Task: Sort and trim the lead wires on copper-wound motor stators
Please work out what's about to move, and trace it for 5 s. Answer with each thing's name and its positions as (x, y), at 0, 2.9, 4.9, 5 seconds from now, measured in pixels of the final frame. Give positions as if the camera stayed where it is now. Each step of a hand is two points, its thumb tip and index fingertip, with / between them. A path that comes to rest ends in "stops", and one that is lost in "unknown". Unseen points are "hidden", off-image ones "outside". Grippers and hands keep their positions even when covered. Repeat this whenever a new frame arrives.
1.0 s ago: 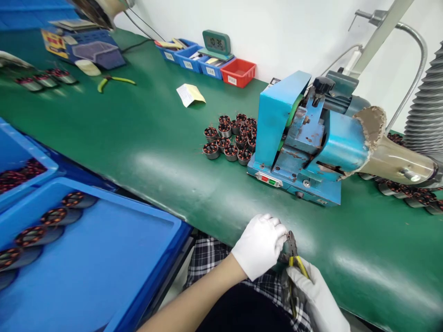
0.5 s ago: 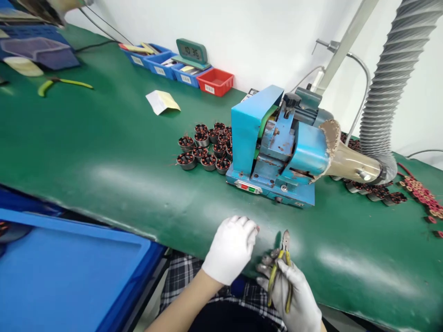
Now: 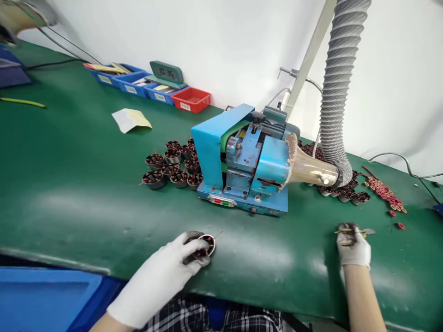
left hand: (206, 259)/(210, 254) (165, 190)/(142, 177) (203, 235)/(203, 224) (215, 254)/(209, 227)

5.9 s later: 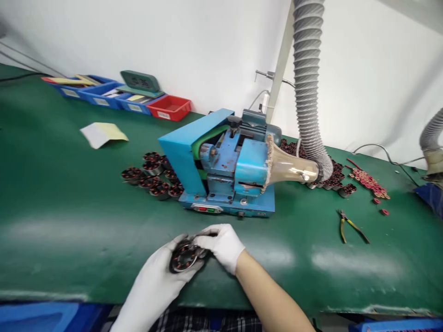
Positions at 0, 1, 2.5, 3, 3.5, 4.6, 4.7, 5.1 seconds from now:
copper-wound motor stator: (185, 255) (175, 260) (191, 259) (197, 255) (202, 254) (173, 283) (163, 293) (174, 278)
left hand: (199, 256)/(188, 236) (191, 267)/(182, 247) (207, 270)/(199, 231) (200, 256)/(201, 253) (202, 254)/(204, 253) (181, 295)/(185, 263) (177, 304)/(183, 289) (187, 290)/(187, 257)
right hand: (184, 243)/(189, 241) (190, 242)/(188, 248) (204, 255)/(196, 249) (196, 250)/(207, 260) (210, 248)/(208, 245) (190, 260)/(196, 270) (194, 259)/(196, 269) (189, 262)/(194, 267)

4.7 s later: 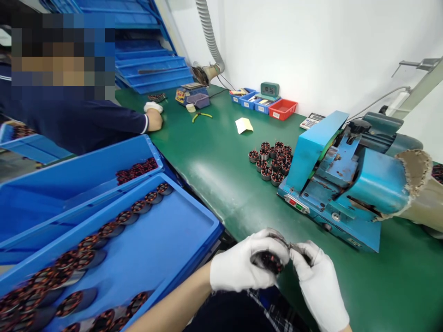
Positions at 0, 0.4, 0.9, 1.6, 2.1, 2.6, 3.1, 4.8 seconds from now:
yellow-handled cutting pliers: hidden hidden hidden hidden hidden (354, 280) (290, 262) outside
copper-wound motor stator: (269, 258) (275, 252) (265, 255) (263, 239) (272, 241) (277, 241) (277, 244) (391, 281)
left hand: (280, 278)/(287, 271) (283, 271)/(287, 242) (278, 275)/(281, 259) (270, 258)/(273, 234) (280, 247)/(284, 240) (277, 242)/(280, 244) (276, 244)/(277, 244) outside/(371, 290)
right hand: (292, 248)/(288, 257) (290, 248)/(287, 254) (287, 248)/(284, 250) (331, 259)/(317, 256) unknown

